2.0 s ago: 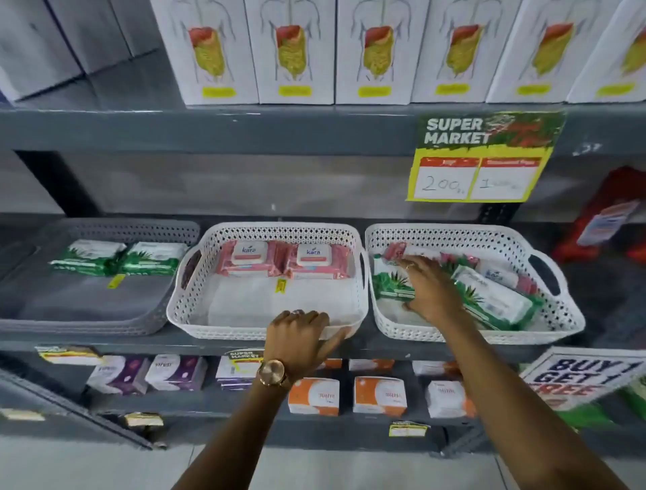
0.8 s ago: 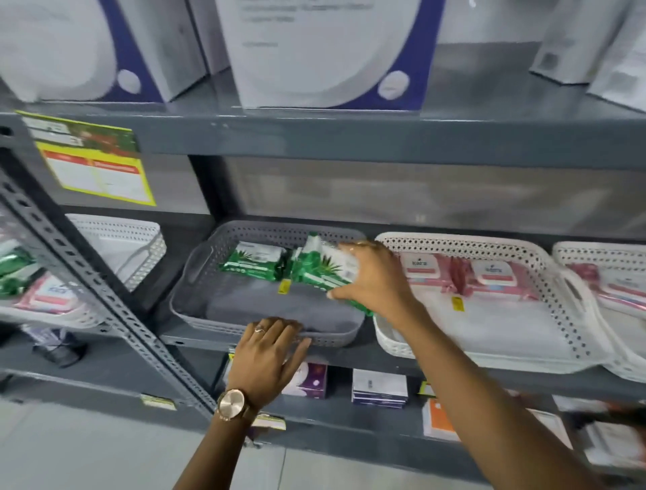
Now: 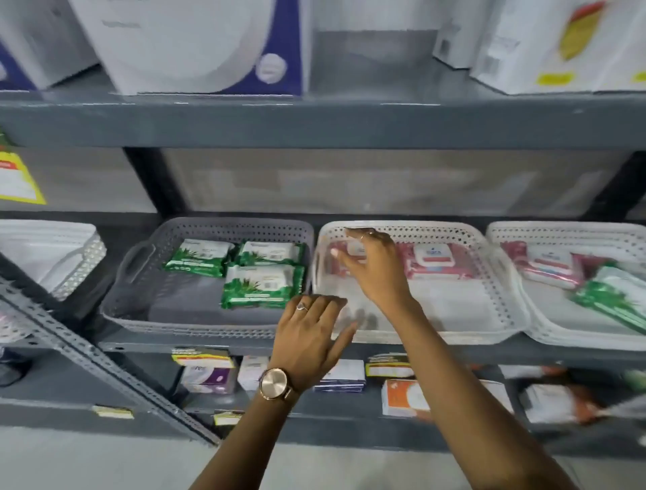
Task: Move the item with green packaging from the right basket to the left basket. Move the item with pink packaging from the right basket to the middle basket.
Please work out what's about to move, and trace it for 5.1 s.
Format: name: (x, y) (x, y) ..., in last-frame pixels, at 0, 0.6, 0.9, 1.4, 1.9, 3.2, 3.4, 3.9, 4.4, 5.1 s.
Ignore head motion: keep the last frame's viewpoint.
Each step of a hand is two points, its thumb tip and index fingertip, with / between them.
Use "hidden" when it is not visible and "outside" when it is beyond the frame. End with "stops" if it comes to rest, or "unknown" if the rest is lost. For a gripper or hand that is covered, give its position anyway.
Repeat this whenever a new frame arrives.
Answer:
green wipes pack: (616, 297) (608, 291) (600, 295) (521, 232) (237, 253) (182, 289) stops
pink Kara wipes pack: (547, 265) (547, 265) (547, 265) (547, 265) (547, 265) (547, 265) (541, 259) (537, 269) (521, 240) (361, 290)
left hand: (354, 321)/(342, 305) (560, 337)/(518, 318) (550, 341)/(510, 338) (455, 339)/(441, 334) (235, 331)/(235, 321) (508, 319)/(478, 311) (535, 326)/(497, 328) (539, 326)/(497, 327) (462, 334)/(437, 338) (408, 329)/(382, 330)
right hand: (334, 250)/(346, 232) (610, 311)/(639, 278) (628, 327)/(637, 290) (516, 265)/(552, 222) (221, 282)/(243, 236) (503, 247)/(502, 234) (537, 269)/(553, 245) (548, 291)/(553, 255) (515, 262)/(544, 225) (366, 304)/(373, 255)

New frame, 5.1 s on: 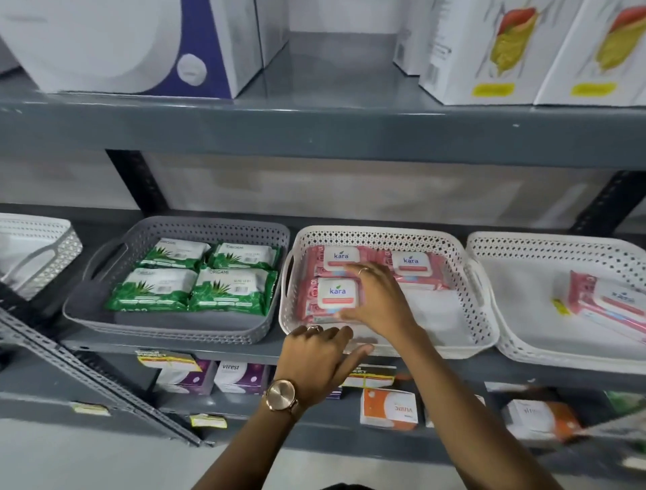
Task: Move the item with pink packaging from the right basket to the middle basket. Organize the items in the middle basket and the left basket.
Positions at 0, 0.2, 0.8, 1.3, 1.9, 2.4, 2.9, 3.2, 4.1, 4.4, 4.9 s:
pink Kara wipes pack: (333, 297) (339, 298) (339, 298) (339, 298) (339, 298) (339, 298) (348, 300) (349, 303) (351, 307) (346, 307) (315, 304)
pink Kara wipes pack: (612, 301) (612, 301) (633, 311) (564, 295) (494, 247) (409, 290) (410, 303) (410, 308) (414, 318) (412, 317) (426, 311)
left hand: (368, 342)/(346, 341) (383, 339)/(355, 343) (396, 338)/(363, 345) (399, 338)/(365, 344) (397, 337)/(366, 347) (400, 334)/(377, 329) (360, 313)/(366, 278) (359, 313)/(363, 283) (366, 273)/(357, 244) (365, 275)/(355, 243) (286, 256)/(289, 229)
right hand: (333, 312)/(345, 262) (390, 278)/(402, 249) (560, 285)/(589, 259) (569, 321)/(594, 296) (492, 278)/(526, 229) (409, 321)/(416, 265) (415, 316)/(404, 276) (412, 323)/(401, 285) (397, 271)/(402, 245) (397, 269)/(399, 245) (308, 253)/(315, 233)

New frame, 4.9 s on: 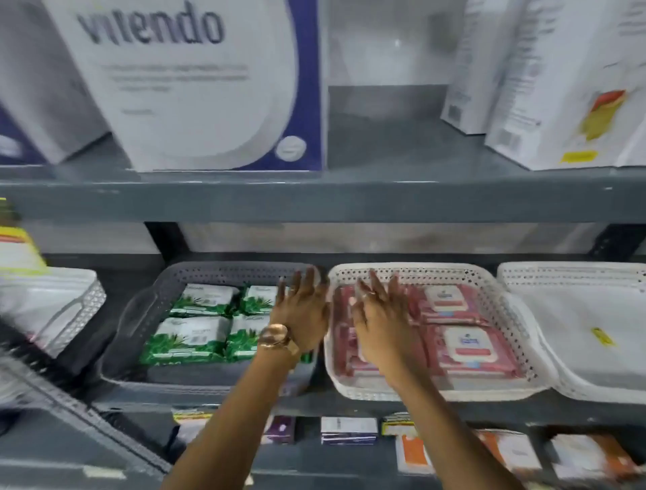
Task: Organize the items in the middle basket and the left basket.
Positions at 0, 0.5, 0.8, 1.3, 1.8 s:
green wipes pack: (246, 338) (263, 347) (262, 348) (273, 353) (276, 356)
green wipes pack: (187, 339) (194, 345) (193, 349) (195, 352) (195, 354)
left hand: (328, 300)/(326, 271) (189, 349)/(195, 342) (186, 351)/(197, 337) (224, 314)/(215, 283) (221, 318)/(217, 288)
right hand: (353, 297)/(355, 275) (264, 358)/(258, 343) (245, 357)/(252, 335) (239, 310)/(258, 285) (243, 311)/(257, 285)

